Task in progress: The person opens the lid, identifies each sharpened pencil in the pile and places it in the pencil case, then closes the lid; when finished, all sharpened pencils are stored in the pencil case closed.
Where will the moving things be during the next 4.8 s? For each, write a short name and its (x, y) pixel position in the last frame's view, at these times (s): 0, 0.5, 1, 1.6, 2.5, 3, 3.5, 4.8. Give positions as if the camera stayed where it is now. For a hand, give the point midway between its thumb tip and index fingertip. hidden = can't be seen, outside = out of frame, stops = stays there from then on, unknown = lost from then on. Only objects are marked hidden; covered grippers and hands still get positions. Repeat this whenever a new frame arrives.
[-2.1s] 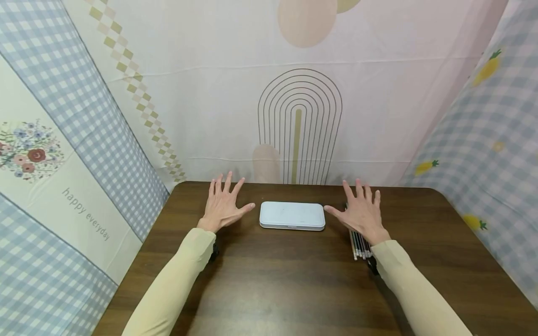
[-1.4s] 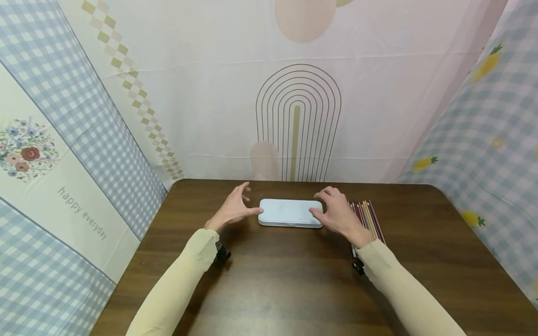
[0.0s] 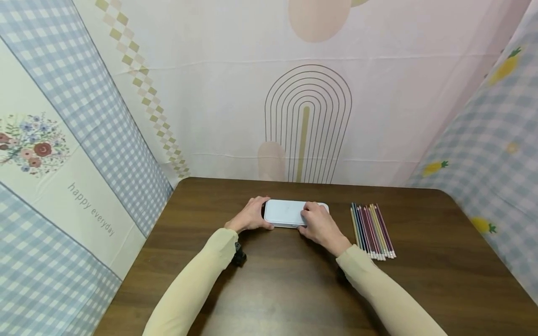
pale blue pencil case lid: (296, 212) (296, 212) (296, 212) (296, 211) (296, 200) (296, 190) stops
right hand: (303, 223) (305, 225) (305, 226) (306, 223) (303, 199) (306, 183) (307, 183) (348, 199)

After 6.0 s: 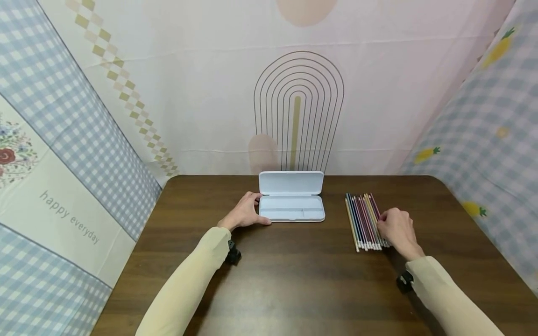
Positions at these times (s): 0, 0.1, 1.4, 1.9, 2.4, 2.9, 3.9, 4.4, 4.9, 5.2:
purple pencil: (377, 212) (377, 212) (380, 215) (380, 212) (361, 204) (335, 202) (297, 202) (289, 204) stops
right hand: (382, 225) (383, 226) (385, 226) (384, 222) (369, 215) (347, 210) (310, 205) (302, 205) stops

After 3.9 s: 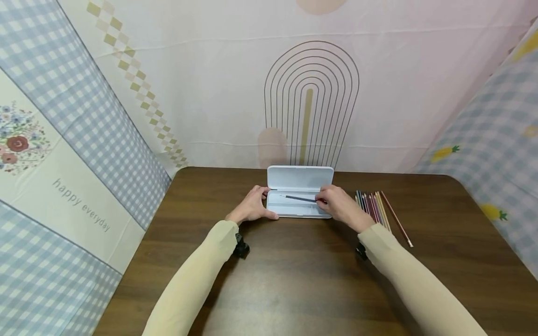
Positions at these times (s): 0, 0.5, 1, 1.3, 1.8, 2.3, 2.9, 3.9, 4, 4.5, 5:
right hand: (319, 202) (310, 201) (309, 202) (308, 202) (308, 202) (308, 202) (313, 197) (360, 205) (366, 207) (383, 218) (389, 224)

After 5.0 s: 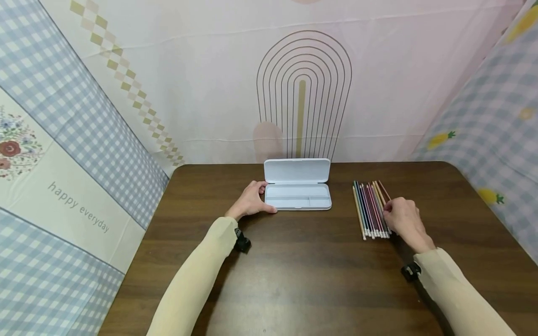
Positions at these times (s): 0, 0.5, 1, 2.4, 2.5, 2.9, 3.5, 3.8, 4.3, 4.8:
yellow pencil: (381, 202) (382, 203) (382, 204) (357, 194) (352, 192) (329, 191) (313, 191) (304, 191) (296, 193) (295, 194)
right hand: (387, 213) (388, 217) (386, 217) (364, 208) (359, 207) (342, 204) (325, 196) (317, 193) (311, 194) (308, 193)

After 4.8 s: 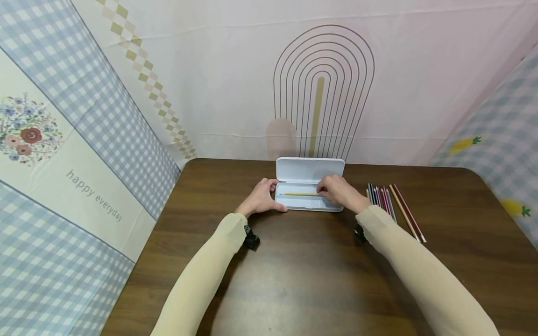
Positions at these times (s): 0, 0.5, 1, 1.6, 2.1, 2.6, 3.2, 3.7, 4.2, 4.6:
right hand: (320, 193) (320, 194) (320, 195) (321, 194) (319, 191) (329, 192) (356, 200) (382, 206) (397, 220) (398, 222)

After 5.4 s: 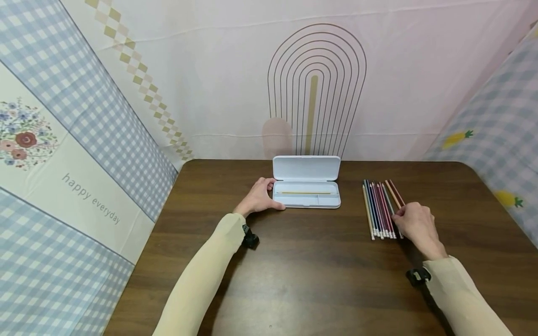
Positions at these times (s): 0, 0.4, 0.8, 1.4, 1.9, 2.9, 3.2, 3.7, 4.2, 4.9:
pale green pencil: (391, 208) (391, 208) (392, 208) (394, 207) (384, 201) (341, 193) (329, 192) (315, 188) (308, 189) (303, 190)
right hand: (398, 219) (397, 219) (397, 220) (396, 221) (389, 216) (355, 206) (347, 203) (331, 193) (323, 190) (320, 190)

